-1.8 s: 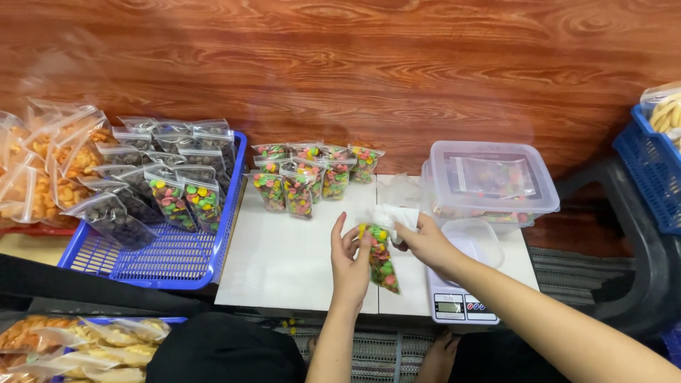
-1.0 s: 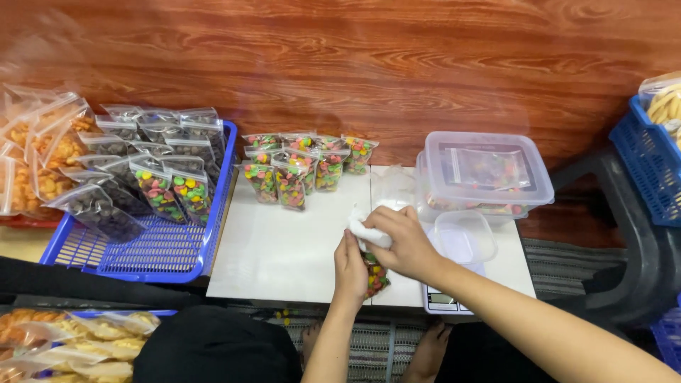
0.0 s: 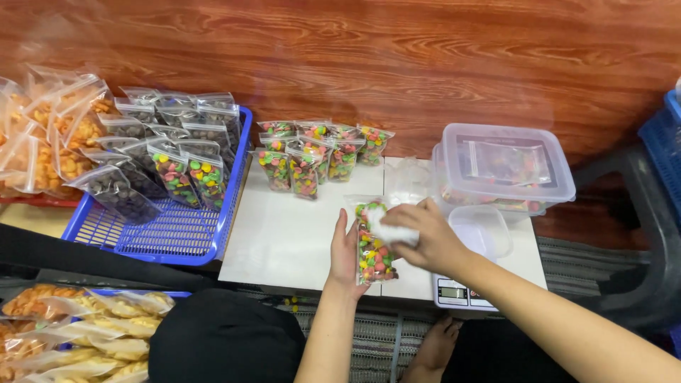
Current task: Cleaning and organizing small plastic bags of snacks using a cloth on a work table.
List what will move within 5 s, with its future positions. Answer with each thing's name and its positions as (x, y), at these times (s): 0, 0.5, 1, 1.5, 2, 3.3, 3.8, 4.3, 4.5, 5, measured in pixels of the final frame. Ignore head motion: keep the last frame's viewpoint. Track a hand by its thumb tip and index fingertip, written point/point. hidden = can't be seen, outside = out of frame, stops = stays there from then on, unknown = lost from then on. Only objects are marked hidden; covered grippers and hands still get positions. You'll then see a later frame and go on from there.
small zip bag of colorful snacks: (373, 243) (374, 236) (377, 238) (386, 251) (379, 238) (384, 247) (387, 252) (391, 235) (394, 237) (404, 246)
white wiping cloth: (392, 228) (383, 237) (384, 238) (387, 216) (411, 192) hidden hidden hidden hidden (382, 214)
left hand: (341, 213)/(382, 208) (363, 216)/(390, 219) (365, 219)/(374, 209) (389, 236)/(389, 216) (386, 232)/(384, 213) (372, 214)/(382, 219) (365, 213)/(378, 238) (421, 237)/(398, 223) (425, 233)/(403, 220) (425, 256)/(403, 230)
right hand: (387, 243)/(379, 224) (375, 256)/(384, 239) (379, 252)/(383, 237) (389, 225)/(386, 218) (410, 201)/(402, 193) (404, 194)/(395, 212) (387, 221)/(399, 228) (398, 195)/(415, 216) (403, 197)/(420, 220) (392, 207)/(411, 224)

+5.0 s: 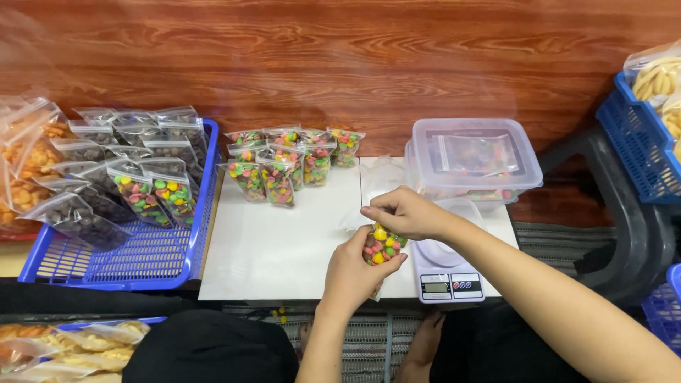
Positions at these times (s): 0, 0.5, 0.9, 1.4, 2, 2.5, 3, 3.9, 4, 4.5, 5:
small zip bag of colorful snacks: (382, 250) (377, 266) (387, 262) (383, 249) (407, 235) (388, 219) (358, 196) (347, 188) (354, 206) (359, 234) (374, 248)
left hand: (403, 259)/(380, 234) (363, 229)/(369, 250) (370, 234)/(378, 240) (366, 228)/(369, 230) (381, 246)/(375, 270) (369, 235)/(379, 246) (365, 232)/(374, 253) (321, 224)/(325, 246) (316, 222)/(306, 236) (364, 228)/(355, 216) (350, 228)/(351, 240)
right hand: (367, 212)/(387, 227) (362, 213)/(383, 234) (369, 211)/(394, 228) (367, 202)/(386, 223) (399, 172)/(416, 194) (394, 160)/(403, 181) (393, 170)/(400, 190) (388, 186)/(406, 203) (387, 197)/(409, 210) (375, 193)/(369, 211) (381, 189)/(384, 220)

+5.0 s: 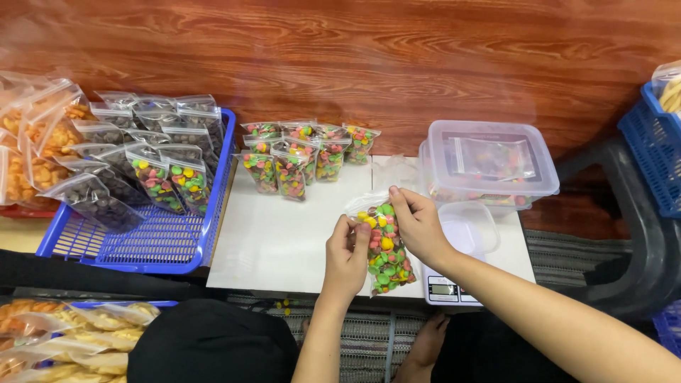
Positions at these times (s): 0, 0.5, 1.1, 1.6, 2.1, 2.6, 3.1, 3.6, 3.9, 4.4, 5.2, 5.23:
small zip bag of colorful snacks: (384, 245) (377, 240) (362, 235) (361, 233) (361, 232) (364, 235) (353, 235) (322, 134) (181, 163) (143, 192) (137, 200) (137, 200)
left hand: (362, 224)/(362, 236) (349, 219)/(358, 225) (332, 218)/(340, 220) (331, 219)/(343, 222) (335, 214)/(341, 212) (329, 217)/(337, 220) (326, 216)/(330, 220) (322, 222)/(315, 201) (371, 262)/(367, 244) (346, 250)/(349, 251) (294, 278)/(301, 273) (294, 279)/(300, 274)
right hand: (395, 187)/(396, 218) (392, 189)/(394, 222) (376, 217)/(377, 216) (374, 210)/(377, 210) (377, 210)/(374, 219) (378, 210)/(379, 225) (369, 197)/(365, 195) (353, 127)/(362, 129) (214, 127)/(222, 128) (140, 173)/(147, 171) (138, 179)/(146, 178) (138, 179)/(145, 178)

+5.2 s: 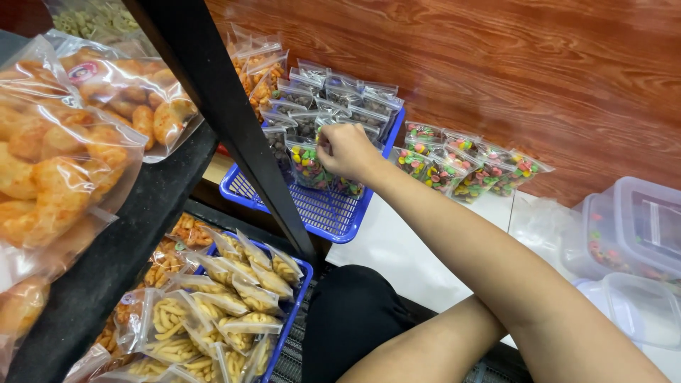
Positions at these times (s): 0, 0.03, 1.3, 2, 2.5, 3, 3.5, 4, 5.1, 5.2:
white wiping cloth: (494, 260) (494, 260) (494, 260) (494, 260) (494, 260) (494, 260) (494, 260) (494, 260) (526, 250) (553, 247)
small zip bag of colorful snacks: (438, 176) (438, 176) (438, 176) (438, 176) (408, 223) (440, 237) (454, 274) (495, 251) (504, 284) (510, 287)
left hand: (405, 286)/(410, 284) (404, 287)/(409, 284) (492, 299)/(498, 289) (495, 314)/(494, 294) (506, 333)/(488, 314) outside/(658, 364) (563, 268)/(553, 232) (511, 226)/(503, 195) (484, 256)/(475, 242) (490, 259)/(490, 251)
right hand: (320, 148)/(325, 149) (320, 148)/(324, 149) (366, 119)/(374, 123) (441, 183)/(449, 180) (414, 219)/(439, 219) (450, 232)/(462, 227) (473, 233)/(482, 214) (479, 213)/(487, 180) (539, 257)/(522, 237) (556, 251)/(548, 228)

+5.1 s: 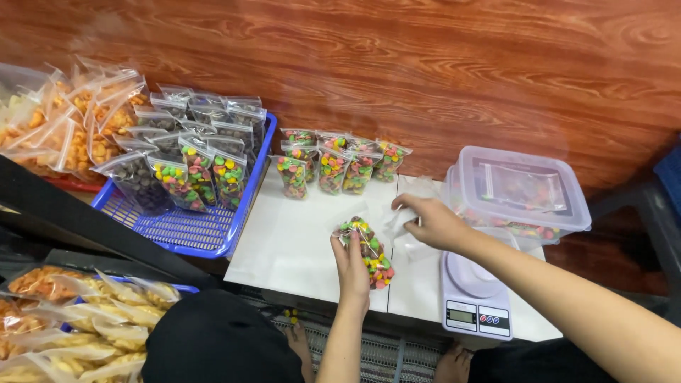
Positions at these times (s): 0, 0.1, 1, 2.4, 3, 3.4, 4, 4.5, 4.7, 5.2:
white wiping cloth: (396, 221) (404, 212) (387, 237) (386, 241) (392, 236) (412, 211) (391, 215) (389, 239) (396, 229) (404, 211)
small zip bag of colorful snacks: (369, 253) (371, 257) (388, 270) (412, 269) (411, 260) (392, 247) (414, 247) (412, 256) (415, 243) (399, 263)
left hand: (352, 233)/(351, 223) (360, 234)/(365, 229) (369, 239)/(385, 231) (374, 249)/(378, 224) (375, 238)/(380, 220) (393, 248)/(366, 227) (378, 237)/(361, 232) (353, 235)/(380, 237) (358, 230)/(384, 229) (351, 239)/(363, 234)
right hand: (411, 225)/(395, 211) (413, 216)/(403, 197) (398, 240)/(376, 227) (393, 250)/(371, 241) (394, 250)/(375, 236) (413, 225)/(400, 205) (385, 224)/(383, 230) (388, 249)/(364, 237) (393, 242)/(380, 232) (400, 230)/(391, 216)

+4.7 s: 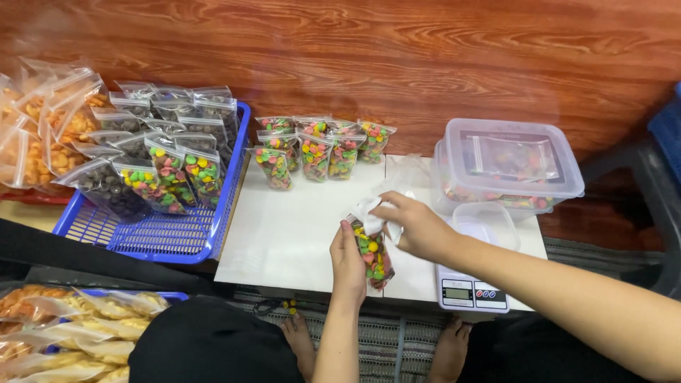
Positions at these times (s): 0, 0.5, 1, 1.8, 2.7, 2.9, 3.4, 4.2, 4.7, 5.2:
white wiping cloth: (378, 216) (378, 210) (375, 232) (386, 233) (399, 221) (402, 265) (402, 265) (402, 265) (402, 265) hidden
small zip bag of colorful snacks: (371, 252) (369, 250) (372, 259) (371, 260) (370, 242) (365, 242) (378, 251) (381, 272) (366, 211) (246, 158)
left hand: (344, 216)/(372, 212) (339, 225)/(352, 218) (349, 225)/(388, 230) (349, 226)/(377, 219) (366, 226)/(347, 205) (376, 229)/(331, 210) (402, 249)/(379, 222) (350, 217)/(363, 239) (376, 145)/(368, 145) (397, 327)/(390, 296)
right hand: (384, 224)/(369, 216) (388, 212)/(378, 199) (380, 227)/(381, 213) (380, 233)/(380, 229) (392, 233)/(391, 218) (411, 222)/(392, 203) (377, 209)/(386, 220) (377, 223)/(386, 234) (385, 175)/(381, 179) (279, 122)/(282, 122)

